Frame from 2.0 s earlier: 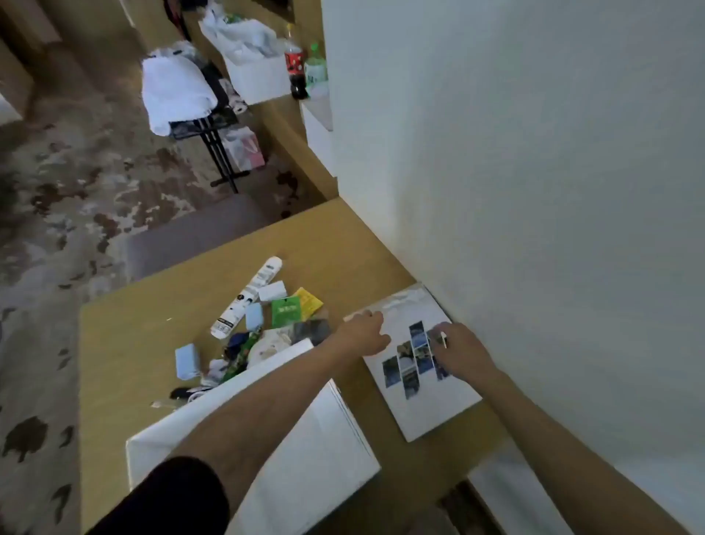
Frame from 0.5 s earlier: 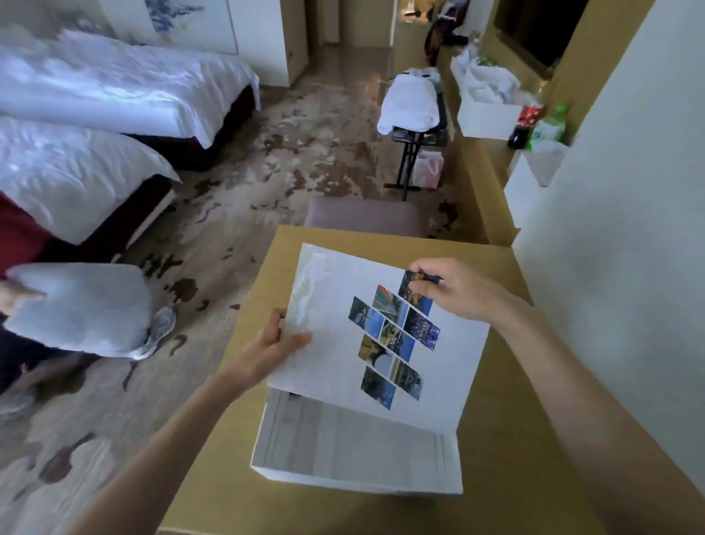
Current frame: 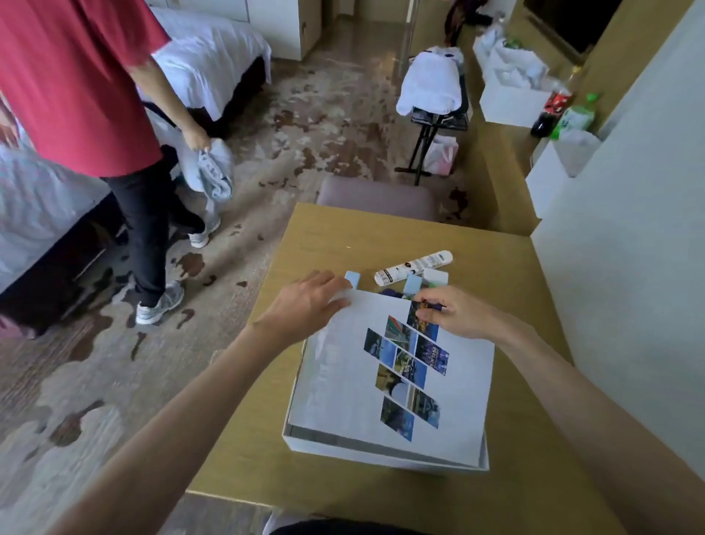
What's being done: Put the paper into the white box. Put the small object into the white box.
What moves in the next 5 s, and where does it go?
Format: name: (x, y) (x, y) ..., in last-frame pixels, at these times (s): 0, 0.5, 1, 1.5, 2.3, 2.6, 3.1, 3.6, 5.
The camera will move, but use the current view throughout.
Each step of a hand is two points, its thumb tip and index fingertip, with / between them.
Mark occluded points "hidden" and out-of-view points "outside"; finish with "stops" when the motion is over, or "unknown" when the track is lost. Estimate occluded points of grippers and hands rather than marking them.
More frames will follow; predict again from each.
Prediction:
white paper with photo collage: (394, 375) (387, 388) (380, 393) (377, 409) (373, 412) (381, 417) stops
round white sheep-face item: (413, 315) (413, 315) (413, 315) (413, 315) (413, 315) (413, 315) (413, 315) (464, 295) (372, 335)
left hand: (344, 298)/(345, 285) (328, 317)/(351, 314) (326, 323)/(349, 322) (329, 360)/(361, 338) (361, 383)/(367, 359) (357, 303)/(364, 302) (373, 286)/(380, 287) (408, 335)/(421, 333) (336, 321)/(354, 316)
right hand: (416, 313)/(408, 309) (409, 333)/(406, 332) (407, 340)/(404, 339) (418, 375)/(397, 342) (405, 377)/(395, 358) (407, 303)/(402, 305) (412, 325)/(416, 313) (474, 291)/(477, 289) (383, 318)/(379, 316)

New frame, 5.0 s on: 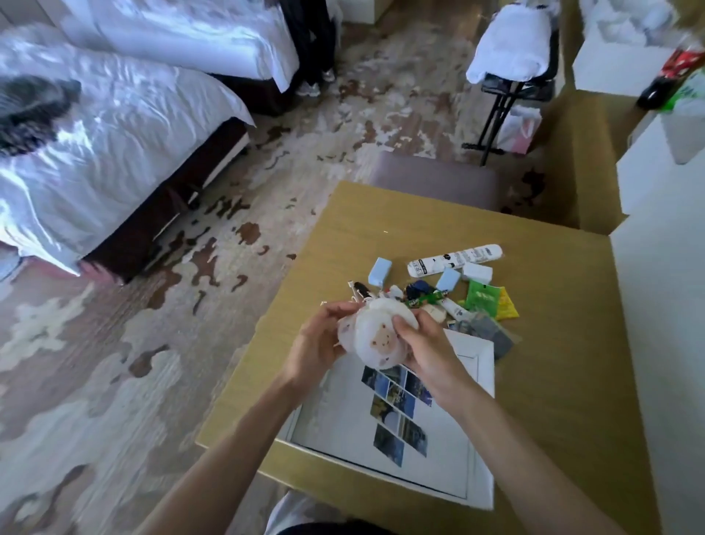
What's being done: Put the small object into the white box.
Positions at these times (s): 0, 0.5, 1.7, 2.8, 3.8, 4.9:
round white sheep-face item: (378, 333) (344, 373) (340, 346) stops
light blue small box: (379, 271) (379, 271) (379, 271) (379, 271) (373, 248) (348, 401)
light blue small box: (447, 280) (447, 280) (447, 280) (447, 280) (438, 260) (395, 413)
left hand: (339, 314)/(360, 311) (341, 353)/(344, 311) (326, 313)/(335, 301) (361, 271)/(363, 268) (379, 255)/(380, 259) (335, 418)/(347, 376)
right hand: (394, 316)/(391, 313) (336, 369)/(358, 337) (326, 343)/(360, 340) (412, 297)/(408, 291) (434, 263)/(450, 251) (387, 391)/(395, 407)

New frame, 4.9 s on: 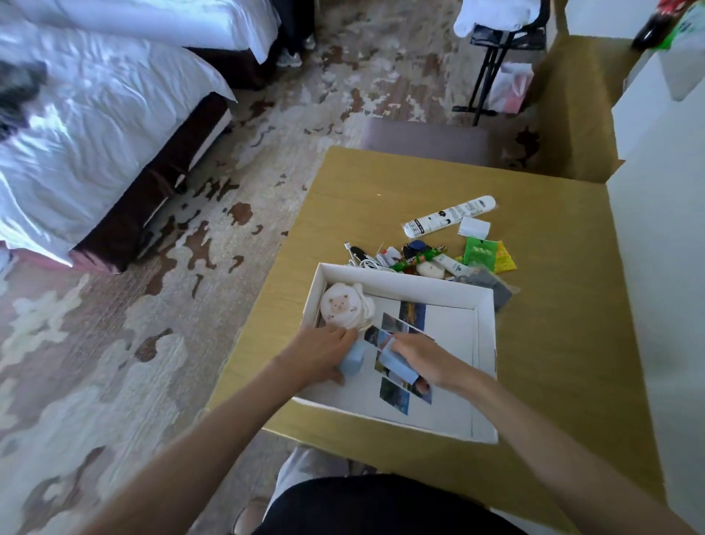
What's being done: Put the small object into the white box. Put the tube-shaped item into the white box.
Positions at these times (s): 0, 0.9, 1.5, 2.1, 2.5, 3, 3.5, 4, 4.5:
light blue small box: (351, 359) (325, 388) (317, 392) stops
light blue small box: (398, 365) (358, 389) (358, 401) (345, 396) (357, 401) stops
long white printed package: (449, 216) (449, 216) (449, 216) (449, 216) (449, 216) (449, 216) (455, 213) (427, 182) (381, 249)
small white charger block: (475, 228) (475, 228) (475, 228) (475, 228) (475, 228) (475, 228) (470, 226) (477, 205) (421, 313)
left hand: (340, 376)/(349, 336) (317, 381)/(322, 373) (306, 321)/(305, 300) (294, 323)/(297, 320) (319, 281)/(314, 266) (398, 235)/(404, 239) (430, 228)/(425, 210) (416, 210)/(410, 199) (367, 287)/(365, 273)
right hand: (388, 345)/(397, 359) (350, 399)/(348, 376) (344, 393)/(335, 384) (328, 394)/(320, 379) (377, 339)/(369, 336) (457, 242)/(448, 243) (475, 231)/(477, 218) (466, 206)/(477, 203) (417, 319)/(419, 299)

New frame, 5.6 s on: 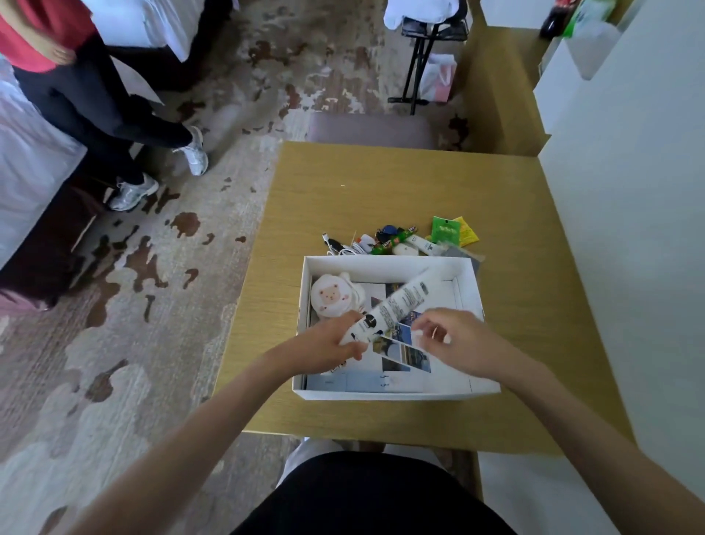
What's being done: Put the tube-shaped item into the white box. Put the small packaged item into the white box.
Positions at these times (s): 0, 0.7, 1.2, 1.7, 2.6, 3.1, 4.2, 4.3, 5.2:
long white printed package: (386, 313) (375, 376) (385, 361) stops
green sausage stick: (393, 240) (393, 240) (393, 240) (401, 235) (374, 203) (396, 321) (386, 338) stops
white oval case: (404, 249) (404, 249) (404, 249) (406, 249) (411, 204) (425, 291) (387, 303) stops
white tube with black cap: (423, 245) (423, 245) (423, 245) (423, 245) (423, 245) (423, 245) (423, 245) (423, 245) (421, 213)
left hand: (367, 343)/(370, 325) (365, 365)/(370, 355) (364, 232)/(372, 231) (392, 247)/(378, 243) (358, 223)/(363, 220) (375, 320)/(383, 311) (389, 230)/(390, 232) (400, 234)/(400, 231) (418, 217)/(416, 209)
right hand: (415, 337)/(410, 334) (413, 364)/(410, 365) (431, 255)/(422, 252) (413, 245)/(413, 244) (400, 214)/(414, 203) (412, 308)/(422, 283) (444, 226)/(438, 217) (448, 229)/(444, 222) (440, 227)/(444, 217)

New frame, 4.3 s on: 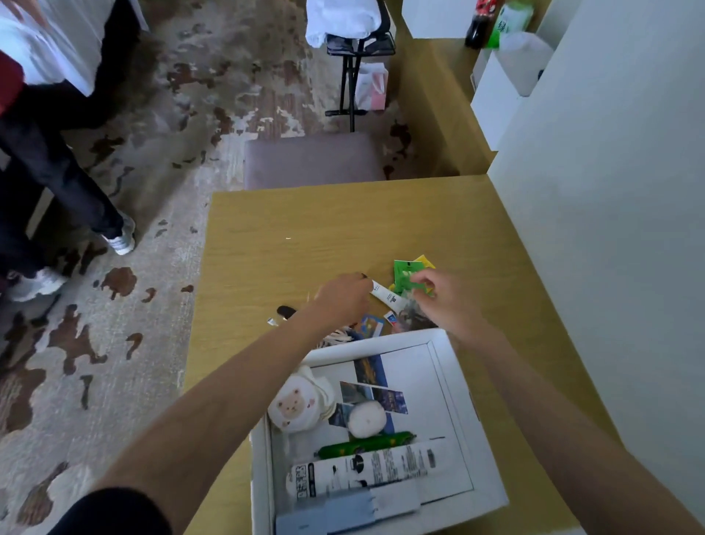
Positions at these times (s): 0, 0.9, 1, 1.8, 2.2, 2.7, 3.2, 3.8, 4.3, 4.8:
white tube with black cap: (387, 296) (382, 270) (375, 261) (395, 410) (384, 404) (387, 421) (371, 420) stops
green tea packet: (409, 276) (405, 262) (410, 247) (433, 450) (424, 418) (421, 435) (449, 469) stops
yellow tea packet: (425, 264) (425, 264) (425, 264) (425, 264) (425, 264) (425, 264) (425, 264) (425, 264) (425, 264) (417, 277)
left hand: (362, 298)/(361, 292) (378, 279)/(374, 268) (378, 270)/(371, 263) (393, 414)/(396, 400) (373, 436)/(381, 406) (375, 448)/(377, 431) (358, 462)/(369, 445) (362, 402)/(366, 396) (381, 296)/(381, 295) (402, 293)/(392, 288)
right hand: (415, 289)/(409, 279) (404, 274)/(406, 260) (406, 260)/(408, 247) (449, 441)/(432, 442) (448, 399)/(420, 390) (441, 420)/(433, 424) (444, 426)/(442, 436) (410, 387)/(407, 372) (435, 283)/(438, 284) (418, 283)/(421, 276)

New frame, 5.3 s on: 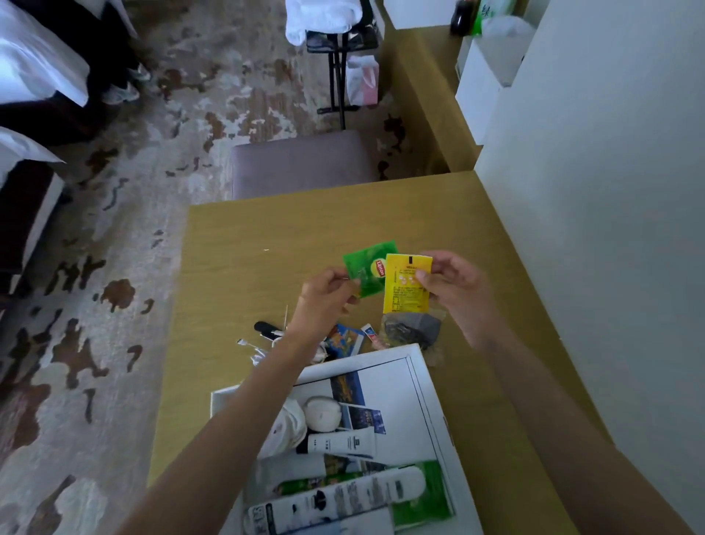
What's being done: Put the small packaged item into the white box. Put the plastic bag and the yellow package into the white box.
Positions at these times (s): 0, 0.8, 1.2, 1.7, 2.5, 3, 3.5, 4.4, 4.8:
green Lipton tea packet: (369, 268) (337, 359) (383, 406) (377, 433) hidden hidden hidden hidden hidden
yellow tea packet: (408, 283) (361, 372) (398, 426) (399, 443) (420, 506) (421, 498) stops
clear plastic bag with dark contents: (413, 330) (413, 330) (413, 330) (413, 330) (413, 330) (413, 330) (404, 324) (476, 314) (493, 322)
small yellow package: hidden hidden hidden hidden hidden hidden hidden (407, 335) (396, 315)
left hand: (355, 283)/(357, 280) (346, 378)/(350, 373) (384, 429)/(387, 415) (369, 486)/(375, 476) (361, 482)/(373, 472) (353, 395)/(365, 392) (354, 318)/(361, 311) (399, 332)/(399, 316) (400, 309)/(393, 300)
right hand: (418, 276)/(417, 263) (370, 363)/(378, 332) (399, 410)/(401, 405) (401, 421)/(386, 409) (399, 455)/(390, 454) (411, 378)/(403, 369) (404, 349)/(409, 305) (468, 321)/(490, 304) (483, 329)/(510, 304)

